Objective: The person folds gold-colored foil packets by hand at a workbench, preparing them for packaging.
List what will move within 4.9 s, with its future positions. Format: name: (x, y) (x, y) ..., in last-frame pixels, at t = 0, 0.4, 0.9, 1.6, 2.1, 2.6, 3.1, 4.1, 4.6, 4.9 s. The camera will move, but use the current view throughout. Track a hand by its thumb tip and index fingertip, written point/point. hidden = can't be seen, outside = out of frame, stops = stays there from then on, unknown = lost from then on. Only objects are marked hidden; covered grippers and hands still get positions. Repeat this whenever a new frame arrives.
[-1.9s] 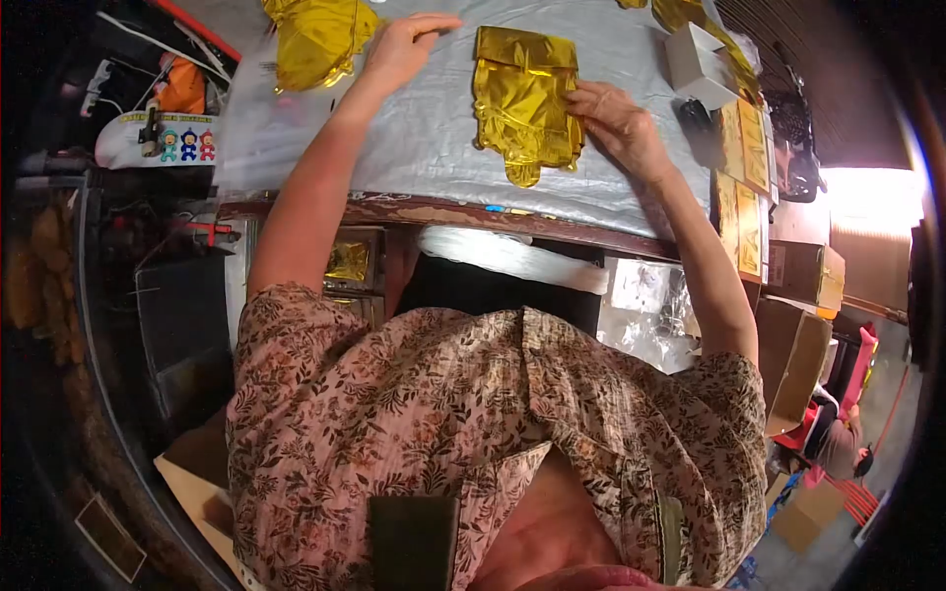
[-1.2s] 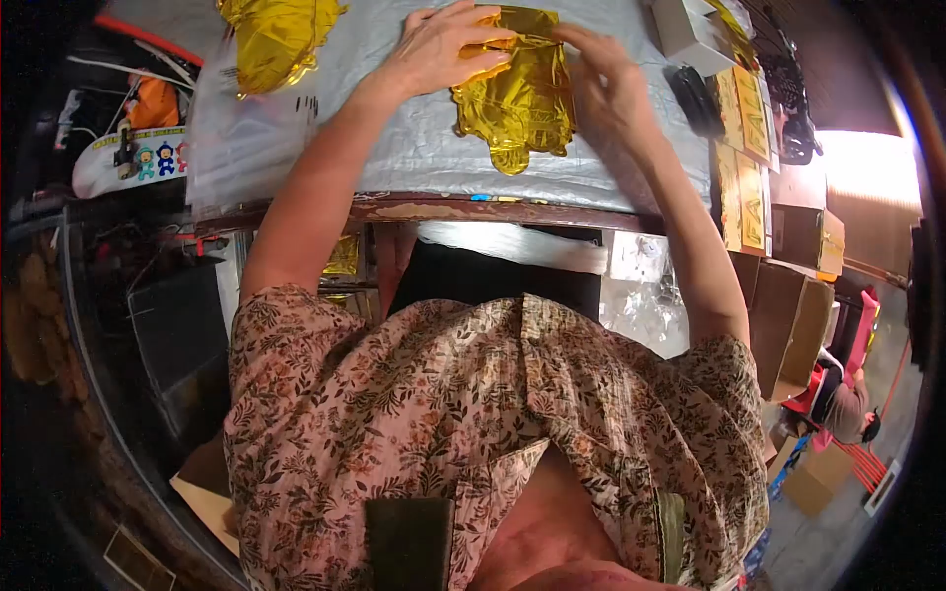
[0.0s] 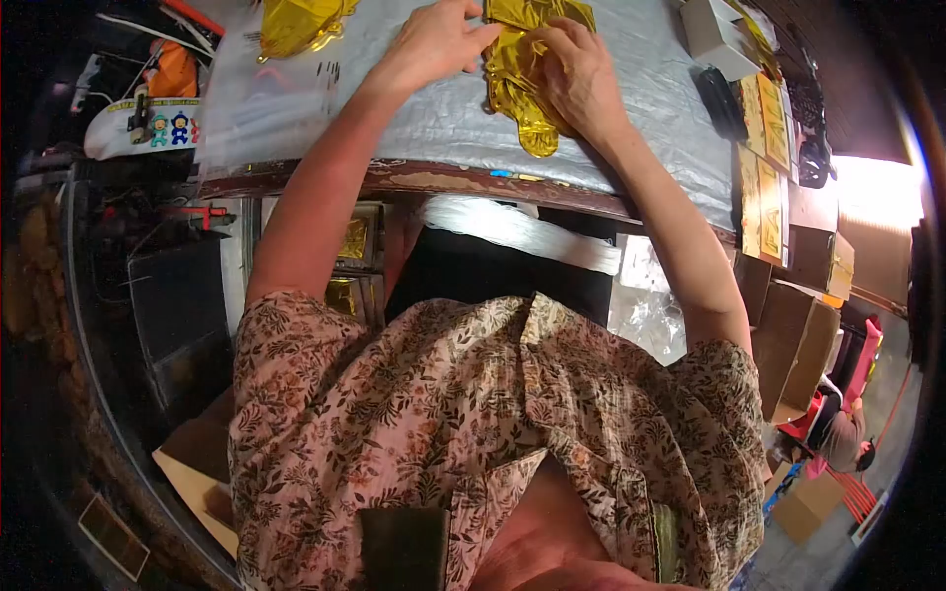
gold foil balloon: (532, 66) (535, 64) (533, 65) (535, 68) (535, 70) (545, 70) (551, 71) (541, 45) (544, 32) (541, 34)
left hand: (491, 29)/(488, 20) (492, 27)/(488, 15) (495, 25)/(498, 12) (494, 32)/(503, 7) (505, 42)/(512, 12) (457, 58)/(478, 36) (497, 69)/(550, 55) (487, 72)/(481, 60) (497, 56)/(478, 51) (497, 57)/(478, 55)
right hand: (544, 57)/(534, 34) (535, 72)/(515, 43) (533, 68)/(512, 47) (530, 71)/(506, 51) (526, 72)/(508, 52) (606, 60)/(588, 41) (609, 78)/(591, 60) (603, 77)/(603, 67) (600, 64)/(600, 66) (601, 66)/(600, 67)

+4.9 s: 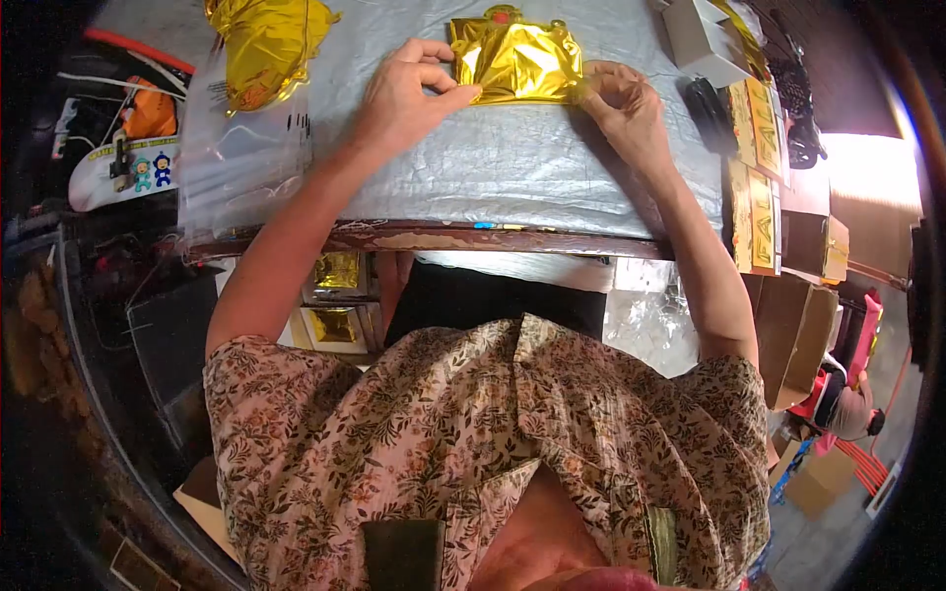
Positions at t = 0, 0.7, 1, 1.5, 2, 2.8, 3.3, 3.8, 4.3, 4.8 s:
gold foil balloon: (516, 62) (524, 70) (529, 74) (528, 79) (530, 79) (522, 108) stops
left hand: (471, 94)/(451, 92) (516, 91)/(544, 61) (516, 95)/(544, 68) (517, 97)/(543, 68) (514, 97)/(541, 67) (465, 139)/(474, 108) (459, 132)/(472, 114) (468, 133)/(479, 106) (468, 134)/(472, 125) (466, 134)/(467, 117)
right hand: (582, 90)/(581, 91) (574, 93)/(579, 97) (576, 92)/(583, 92) (577, 96)/(584, 100) (577, 99)/(586, 100) (580, 151)/(583, 131) (584, 156)/(582, 131) (586, 162)/(583, 137) (586, 154)/(587, 128) (597, 150)/(585, 129)

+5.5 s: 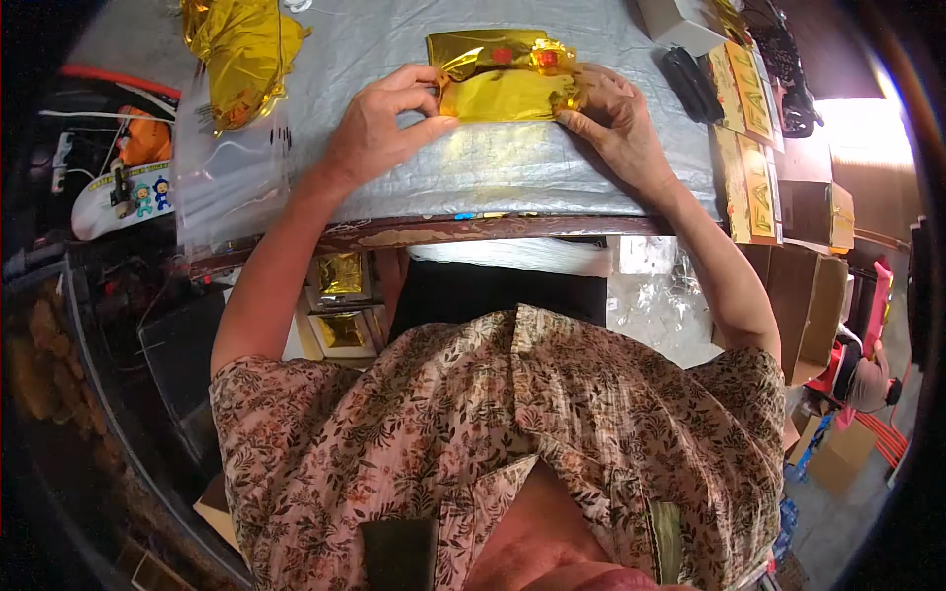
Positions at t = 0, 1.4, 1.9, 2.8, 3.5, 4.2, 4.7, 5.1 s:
gold foil balloon: (503, 78) (494, 75) (501, 70) (490, 73) (502, 71) (519, 79) (513, 108) (510, 101)
left hand: (446, 123)/(427, 117) (452, 115)/(443, 93) (484, 112)/(492, 61) (480, 110)/(496, 57) (475, 96)/(458, 33) (505, 109)/(512, 5) (505, 176)/(524, 154) (526, 164)/(506, 155)
right hand: (559, 118)/(567, 111) (523, 157)/(520, 85) (524, 158)/(523, 85) (494, 77)/(507, 30) (560, 65)/(567, 26) (558, 117)/(569, 108) (569, 160)/(555, 113) (566, 154)/(557, 127)

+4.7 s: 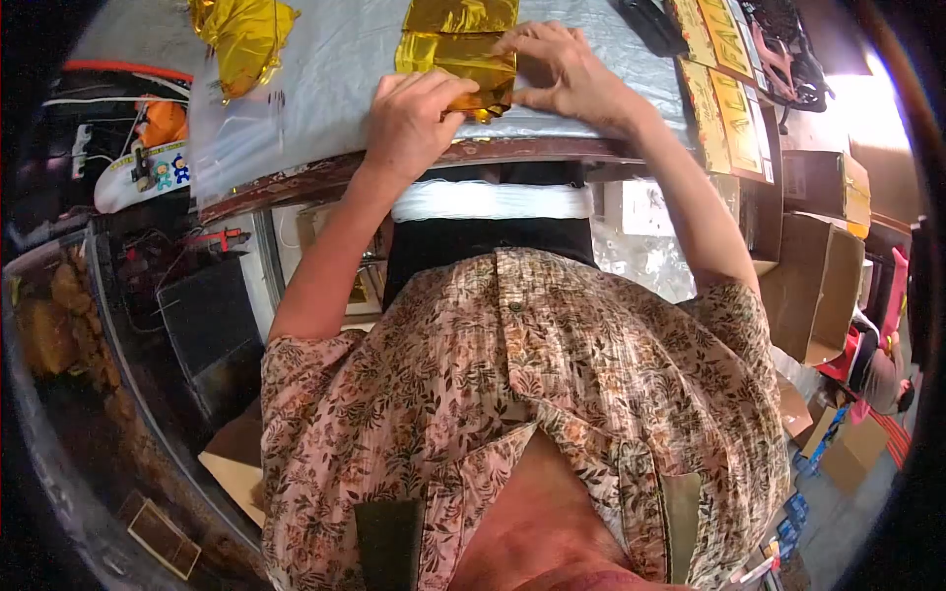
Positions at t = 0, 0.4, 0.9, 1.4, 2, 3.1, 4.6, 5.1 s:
left hand: (457, 109)/(470, 87) (473, 95)/(456, 90) (472, 76)/(448, 76) (462, 79)/(445, 80) (467, 84)/(446, 79) (474, 73)/(469, 64) (442, 44)/(429, 39) (447, 47)/(425, 47)
right hand: (519, 91)/(498, 51) (518, 88)/(507, 66) (505, 80)/(508, 63) (499, 73)/(512, 63) (501, 76)/(503, 65) (510, 85)/(508, 69) (498, 76)/(505, 75) (502, 75)/(504, 69)

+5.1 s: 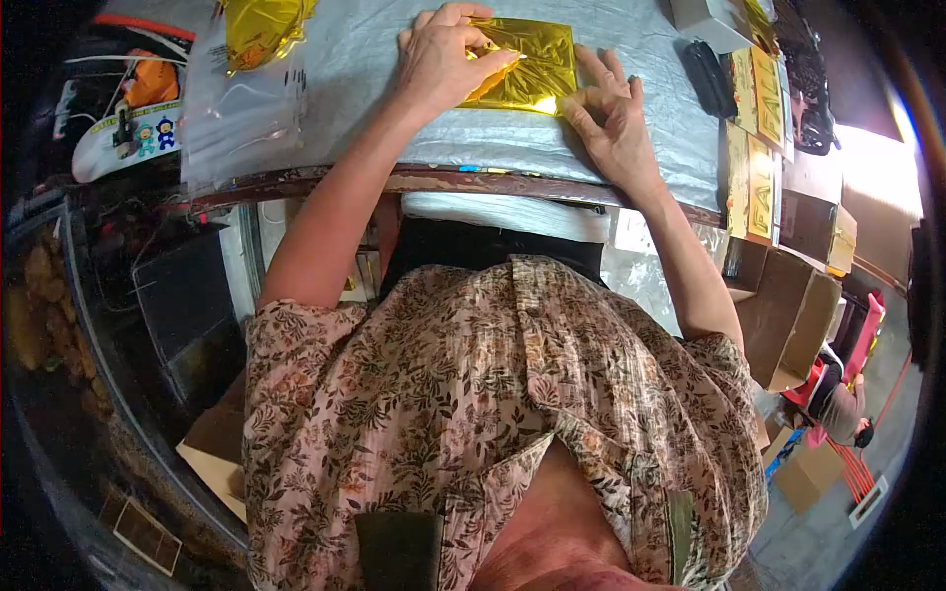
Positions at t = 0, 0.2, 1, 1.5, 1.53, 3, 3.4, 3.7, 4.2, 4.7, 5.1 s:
gold foil balloon: (517, 65) (517, 64) (510, 65) (511, 65) (512, 66) (531, 67) (538, 83) (532, 81) (590, 106) (789, 224) (787, 291)
left hand: (508, 60)/(480, 51) (508, 61)/(482, 52) (461, 37)/(447, 7) (476, 99)/(463, 55) (479, 106)/(472, 65) (506, 58)/(512, 48) (520, 72)/(522, 62) (518, 72)/(514, 59) (563, 85)/(570, 84) (694, 111)/(691, 102) (752, 142)/(747, 137)
right hand: (563, 106)/(563, 98) (565, 104)/(578, 64) (526, 148)/(520, 82) (526, 146)/(521, 82) (526, 146)/(521, 82) (600, 77)/(567, 69) (592, 62)/(582, 59) (606, 83)/(591, 86) (649, 136)/(641, 128) (793, 269)/(792, 257) (783, 327)/(784, 317)

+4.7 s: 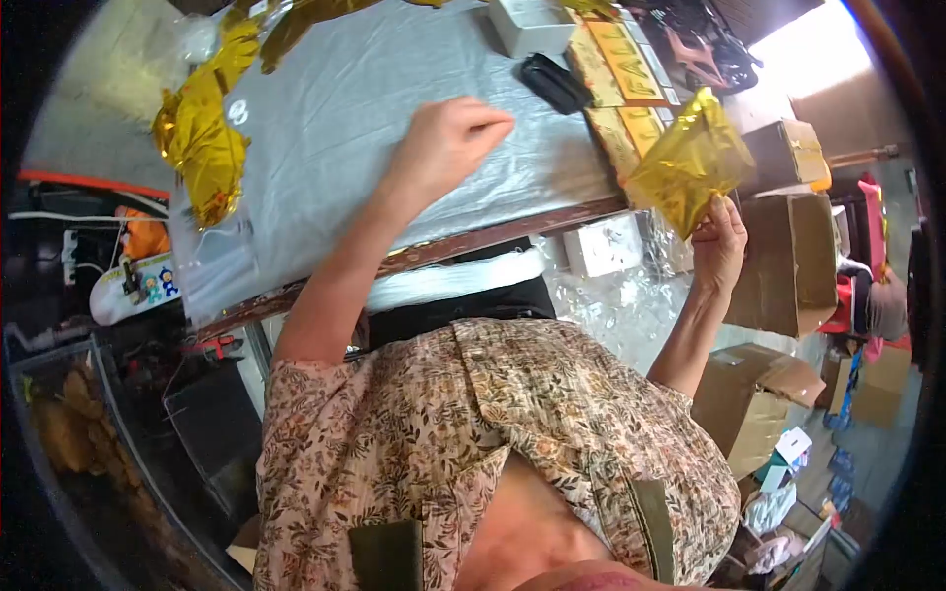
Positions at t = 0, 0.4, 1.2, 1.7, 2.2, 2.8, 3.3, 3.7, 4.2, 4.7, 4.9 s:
gold foil balloon: (689, 163) (729, 227) (605, 174) (367, 168) (373, 159) (370, 159) (368, 160) (366, 157) (370, 152) (366, 158) (364, 159)
printed cardboard backing card: (621, 62) (613, 59) (407, 152) (388, 160) (391, 156) (377, 165) stops
left hand: (504, 126)/(506, 119) (622, 112)/(616, 111) (337, 96)/(341, 83) (314, 128)/(315, 126) (322, 131)/(320, 124) (382, 177)/(368, 135) (384, 176)/(369, 131) (395, 175)/(375, 124) stops
right hand: (716, 201)/(709, 192) (743, 265)/(740, 255) (632, 197)/(618, 186) (397, 145)/(402, 151) (400, 137)/(405, 145) (404, 130)/(410, 130) (416, 154)/(388, 129) (415, 155)/(386, 128) (525, 7)/outside outside outside

